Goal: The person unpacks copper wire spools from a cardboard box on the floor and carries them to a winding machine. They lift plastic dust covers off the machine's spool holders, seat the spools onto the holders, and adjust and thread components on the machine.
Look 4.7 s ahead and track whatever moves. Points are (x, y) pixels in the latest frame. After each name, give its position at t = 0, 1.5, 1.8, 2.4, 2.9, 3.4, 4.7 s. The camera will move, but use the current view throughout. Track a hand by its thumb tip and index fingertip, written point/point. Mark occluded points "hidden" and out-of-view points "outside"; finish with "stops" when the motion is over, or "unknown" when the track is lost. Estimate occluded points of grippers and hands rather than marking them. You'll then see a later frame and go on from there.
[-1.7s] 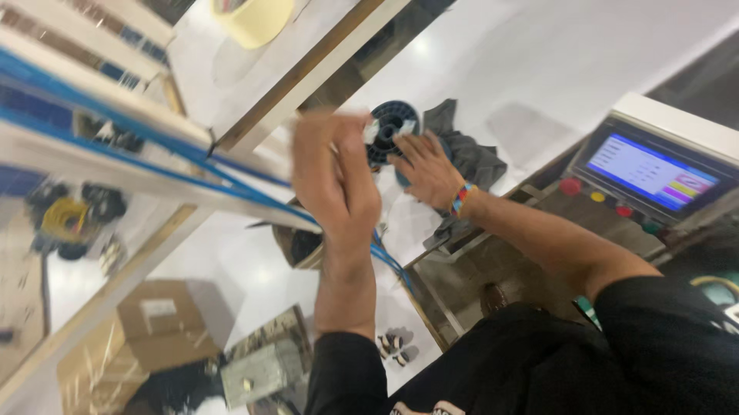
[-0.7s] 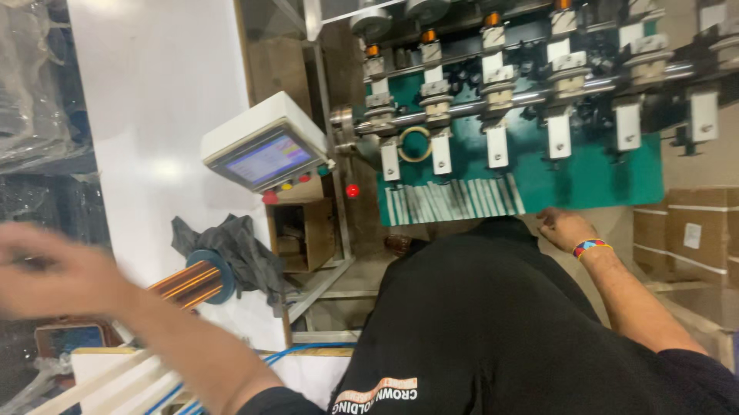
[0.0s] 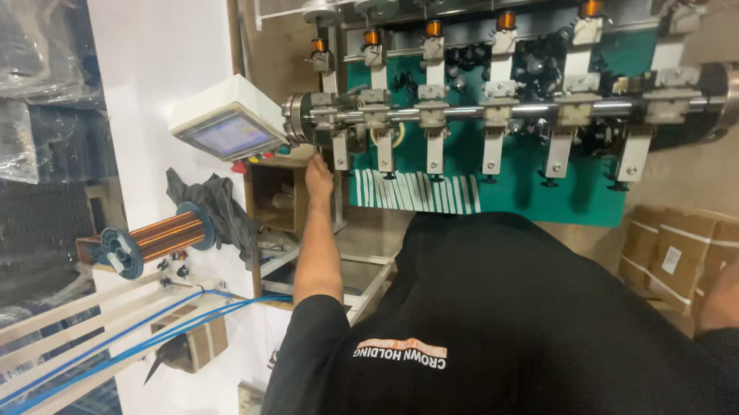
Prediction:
left hand: (317, 142)/(323, 149) (313, 142)/(326, 142) (296, 150)/(312, 148) (411, 222)/(409, 223) (402, 219)/(403, 227) (400, 210)/(403, 215) (564, 231)/(571, 231)
right hand: (708, 100)/(709, 102) (708, 59)/(712, 61) (730, 54)/(734, 55) outside outside outside (662, 119)/(625, 103)

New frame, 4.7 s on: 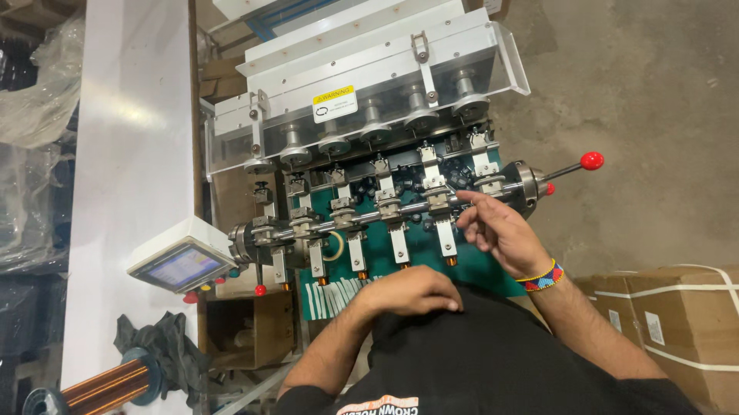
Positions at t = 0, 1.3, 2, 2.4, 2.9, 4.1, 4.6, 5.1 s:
left hand: (452, 298)/(460, 298) (480, 239)/(492, 238) (464, 211)/(470, 201) (476, 177)/(486, 176) (500, 273)/(507, 265) (473, 229)/(476, 222) (502, 313)/(517, 311) (467, 190)/(479, 187)
right hand: (483, 207)/(461, 201) (509, 267)/(499, 272) (501, 248)/(493, 250) (512, 258)/(506, 263) (504, 224)/(492, 220) (506, 252)/(495, 255) (515, 238)/(499, 237) (501, 306)/(496, 315)

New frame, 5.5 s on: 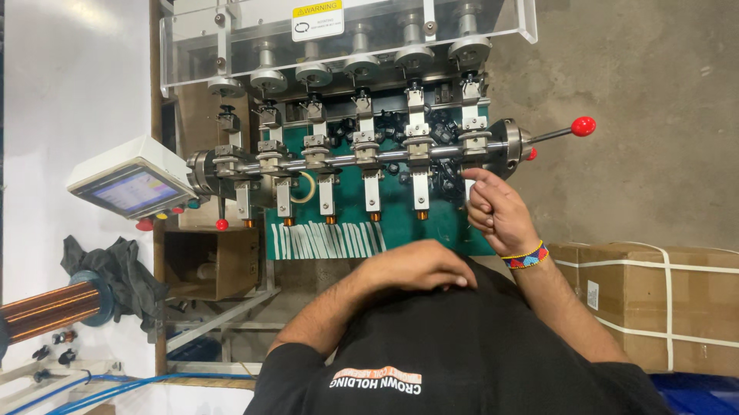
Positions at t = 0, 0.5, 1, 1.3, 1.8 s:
left hand: (462, 273)/(471, 269) (414, 154)/(427, 152) (428, 179)/(437, 179) (426, 158)/(442, 156) (446, 246)/(456, 240)
right hand: (480, 186)/(464, 182) (451, 244)/(445, 250) (454, 233)/(442, 235) (459, 233)/(450, 237) (469, 188)/(450, 189)

